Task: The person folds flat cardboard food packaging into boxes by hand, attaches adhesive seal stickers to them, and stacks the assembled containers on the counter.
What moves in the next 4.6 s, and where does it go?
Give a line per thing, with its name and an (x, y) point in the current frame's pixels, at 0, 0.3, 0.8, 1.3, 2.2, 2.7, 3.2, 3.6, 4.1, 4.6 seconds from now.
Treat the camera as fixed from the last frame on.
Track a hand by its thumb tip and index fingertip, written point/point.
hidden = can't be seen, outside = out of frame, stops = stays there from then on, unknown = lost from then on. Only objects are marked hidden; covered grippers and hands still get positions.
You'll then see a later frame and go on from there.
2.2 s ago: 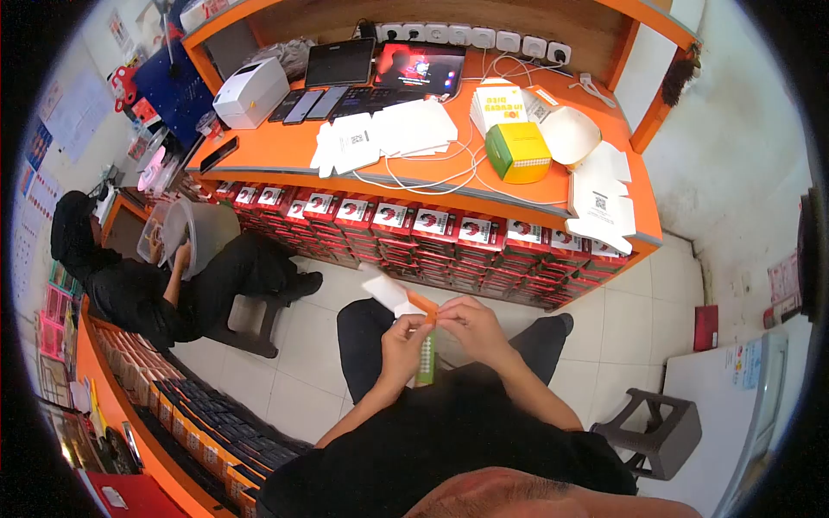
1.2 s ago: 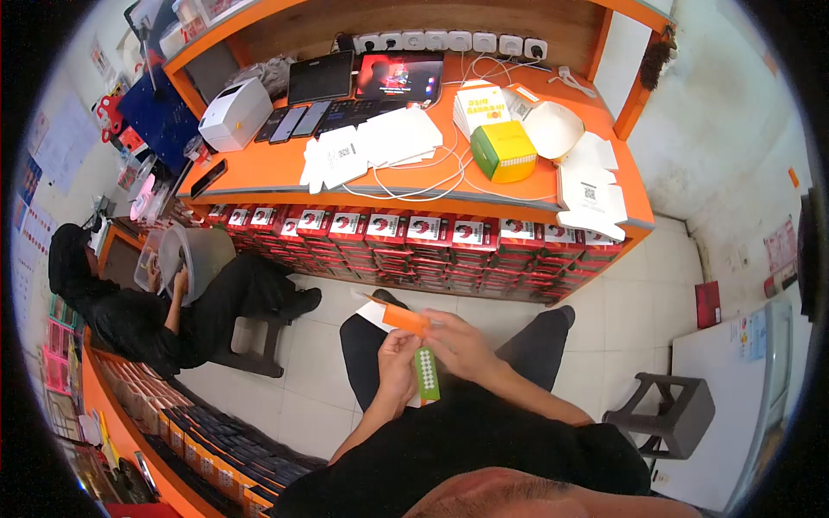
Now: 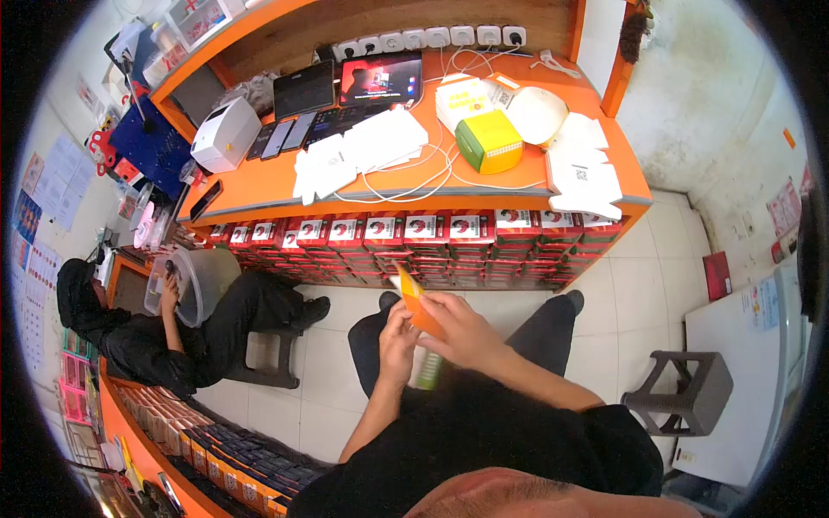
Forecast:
yellow, green and white cardboard food box: (422, 326) (423, 329) (422, 344) (415, 329) (427, 329) (417, 328) (375, 307) (420, 294) (418, 291) (393, 300)
left hand: (410, 326)/(415, 304) (409, 313)/(417, 305) (396, 306)/(395, 304) (423, 309)/(416, 308) (418, 313)/(418, 309) (409, 314)/(402, 298) (415, 315)/(411, 307) (411, 340)/(411, 339) (404, 338)/(406, 337) (432, 322)/(426, 318)
right hand: (424, 340)/(424, 301) (428, 332)/(426, 297) (437, 313)/(432, 298) (433, 309)/(430, 298) (432, 310)/(435, 302) (432, 320)/(429, 311) (417, 314)/(418, 297) (468, 284)/(455, 289) (456, 304)/(449, 304) (448, 308)/(445, 299)

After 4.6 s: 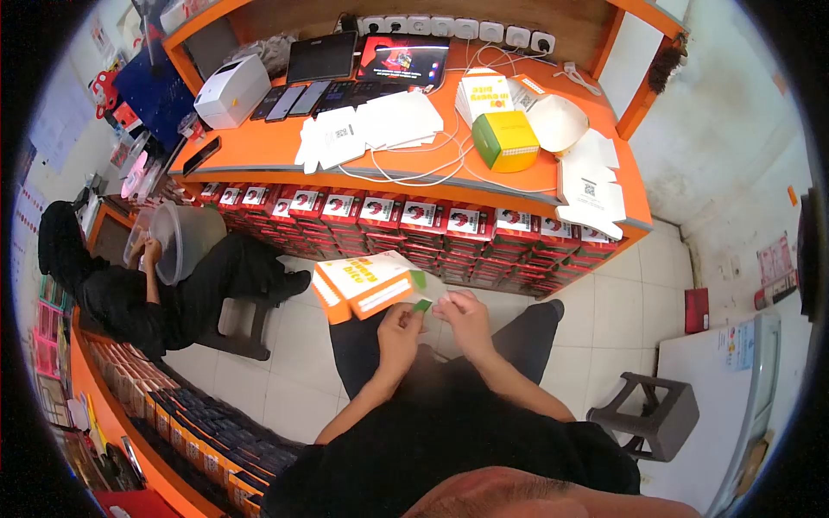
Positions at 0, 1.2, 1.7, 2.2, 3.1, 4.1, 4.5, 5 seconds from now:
yellow, green and white cardboard food box: (386, 285) (373, 276) (397, 293) (375, 299) (381, 317) (381, 322) (378, 309) (438, 310)
left hand: (422, 313)/(417, 308) (409, 306)/(409, 297) (420, 308)/(411, 292) (403, 298)/(397, 281) (412, 305)/(407, 286) (382, 310)/(395, 292) (424, 308)/(413, 293) (432, 304)/(439, 296)
right hand: (442, 300)/(439, 291) (429, 313)/(429, 304) (427, 318)/(423, 298) (426, 313)/(421, 287) (430, 304)/(432, 298) (433, 309)/(435, 302) (429, 311)/(436, 285) (460, 286)/(453, 269)

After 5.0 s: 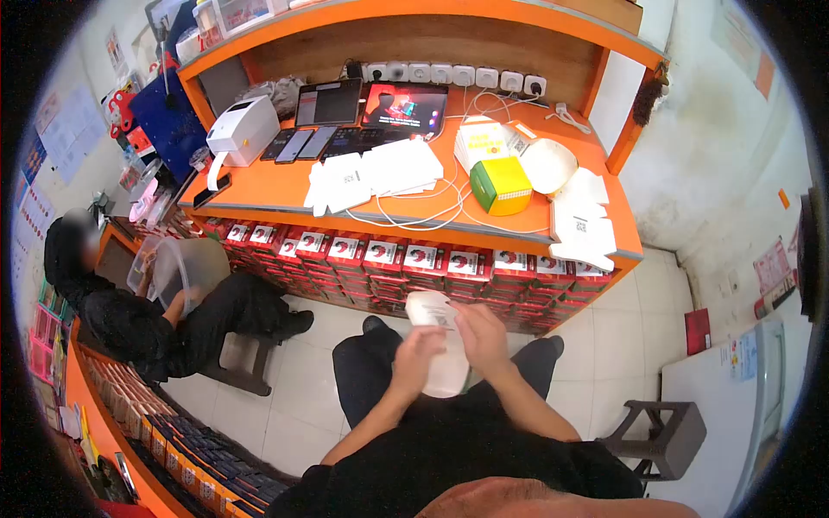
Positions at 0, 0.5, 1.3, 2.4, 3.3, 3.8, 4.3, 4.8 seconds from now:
yellow, green and white cardboard food box: (440, 344) (430, 369) (438, 362) (449, 361) (446, 383) (451, 372) (445, 367) (435, 347)
left hand: (435, 339)/(441, 332) (428, 334)/(423, 333) (433, 334)/(433, 331) (433, 335)/(438, 324) (422, 328)/(431, 325) (433, 344)/(437, 346) (431, 348)/(428, 339) (442, 357)/(442, 362)
right hand: (461, 322)/(455, 306) (446, 340)/(445, 327) (449, 329)/(447, 326) (448, 334)/(457, 319) (453, 327)/(447, 340) (467, 323)/(460, 335) (458, 340)/(460, 350) (451, 372)/(441, 338)

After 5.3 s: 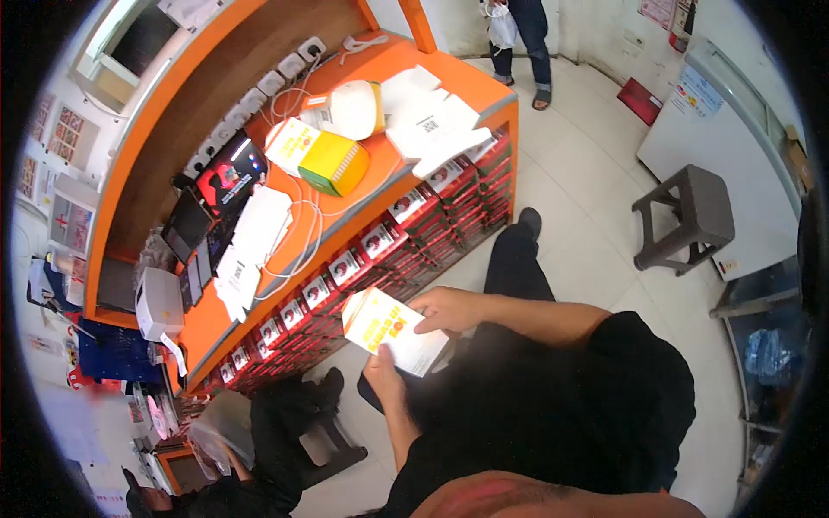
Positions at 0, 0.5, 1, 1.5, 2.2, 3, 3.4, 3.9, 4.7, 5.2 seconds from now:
yellow, green and white cardboard food box: (394, 332) (396, 325) (415, 334) (280, 153) (322, 144) (330, 151) (330, 151) (330, 151) hidden hidden
yellow, green and white cardboard food box: (347, 110) (347, 110) (347, 110) (347, 110) (347, 110) (358, 123) (316, 113) (315, 140) (311, 149) (323, 154)
left hand: (389, 346)/(384, 337) (399, 343)/(377, 329) (403, 342)/(383, 328) (282, 149)/(283, 147) (313, 150)/(314, 137) (372, 132)/(350, 96) (345, 125)/(300, 89) (347, 155)/(310, 134) (346, 166)/(306, 151) (326, 140)/(309, 144)
right hand: (420, 331)/(402, 321) (414, 324)/(397, 306) (430, 283)/(414, 289) (501, 282)/(505, 253) stops

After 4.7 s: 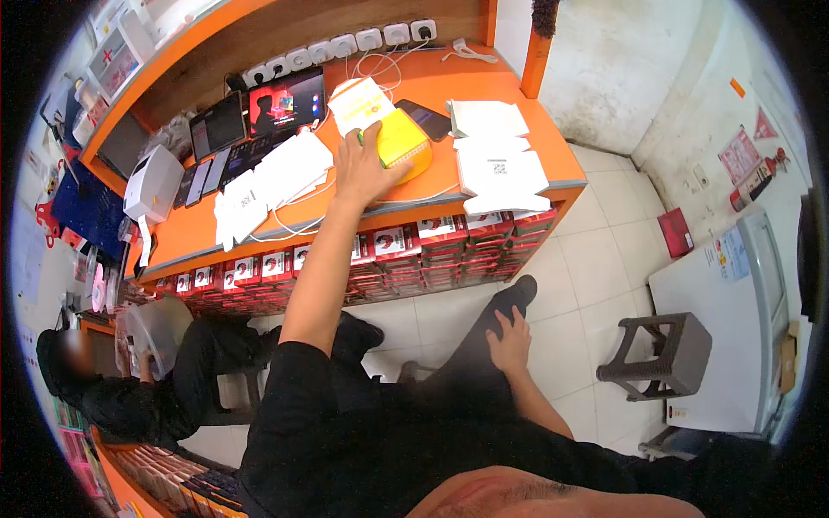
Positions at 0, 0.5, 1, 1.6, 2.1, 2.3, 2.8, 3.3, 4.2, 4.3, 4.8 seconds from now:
flat white cardboard box blank with QR code: (499, 159) (499, 159) (499, 159) (499, 159) (499, 159) (499, 159) (499, 159) (501, 148) (488, 144) (486, 142) (473, 137)
left hand: (408, 164)/(377, 127) (401, 127)/(382, 121) (408, 135)/(377, 117) (397, 118)/(383, 108) (502, 216)/(503, 186) (507, 213)/(507, 192) (505, 202)/(508, 200) (501, 190)/(501, 187) (508, 199)/(503, 193) (505, 198)/(502, 193) (509, 190)/(505, 181)

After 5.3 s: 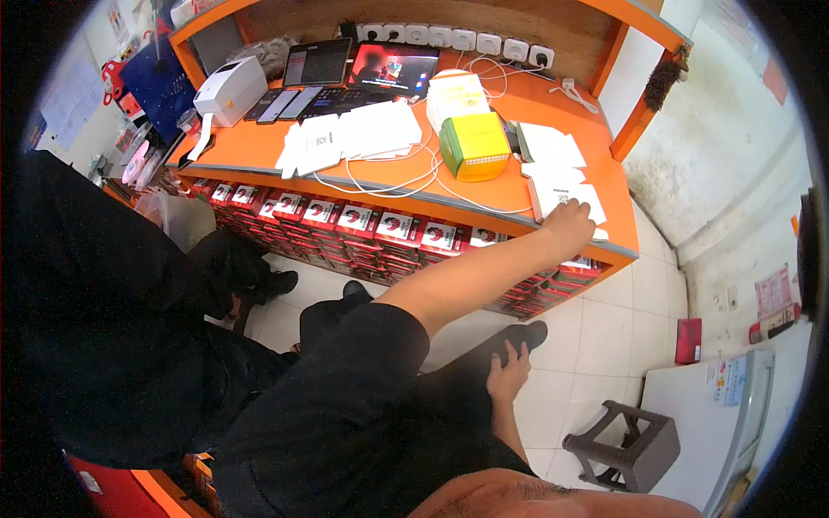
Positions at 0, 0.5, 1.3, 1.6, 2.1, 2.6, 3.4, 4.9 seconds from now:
flat white cardboard box blank with QR code: (558, 179) (560, 178) (573, 191) (569, 184) (560, 182) (559, 180) (548, 197) (305, 262)
left hand: (579, 238)/(580, 227) (579, 232)/(570, 223) (548, 233)/(549, 229) (548, 220)/(546, 217) (564, 240)/(563, 220) (564, 213)/(562, 211) (552, 209)/(556, 209) (367, 365)/(362, 354)

